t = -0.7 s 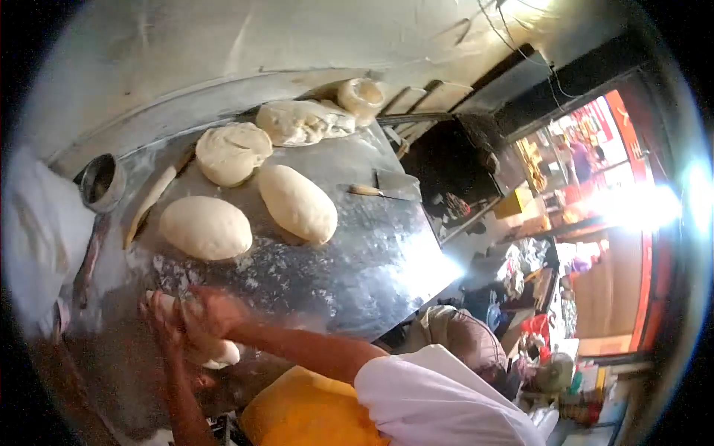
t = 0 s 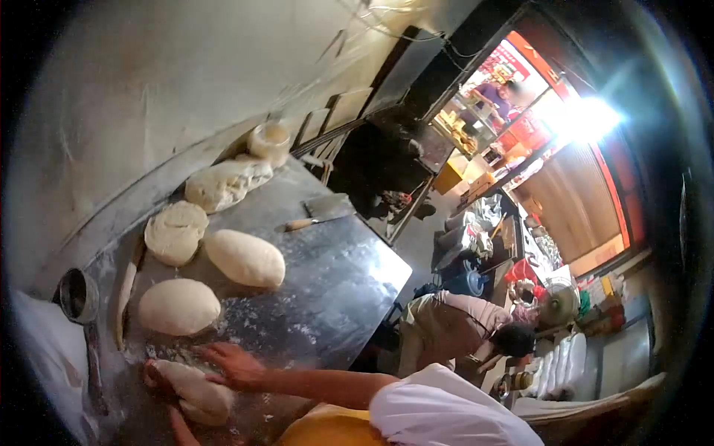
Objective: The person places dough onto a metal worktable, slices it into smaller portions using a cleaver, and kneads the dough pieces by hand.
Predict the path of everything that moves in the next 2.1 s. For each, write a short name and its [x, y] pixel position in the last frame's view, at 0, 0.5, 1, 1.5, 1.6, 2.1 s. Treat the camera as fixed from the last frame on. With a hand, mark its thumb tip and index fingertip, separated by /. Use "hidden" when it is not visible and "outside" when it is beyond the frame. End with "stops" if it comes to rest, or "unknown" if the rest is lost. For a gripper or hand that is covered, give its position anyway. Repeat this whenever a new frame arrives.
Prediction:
oval lump of dough: [192, 391] [197, 393] [196, 391] [280, 380] [280, 380] hidden
left hand: [161, 371]/[146, 362] [196, 384]/[169, 374] [187, 379]/[158, 369] [342, 331]/[331, 309] [368, 323]/[362, 300] [409, 261]/[409, 246]
right hand: [209, 375]/[200, 346] [384, 362]/[382, 361] [402, 385]/[402, 386] [424, 354]/[421, 355] [431, 345]/[429, 345] [444, 309]/[442, 314]

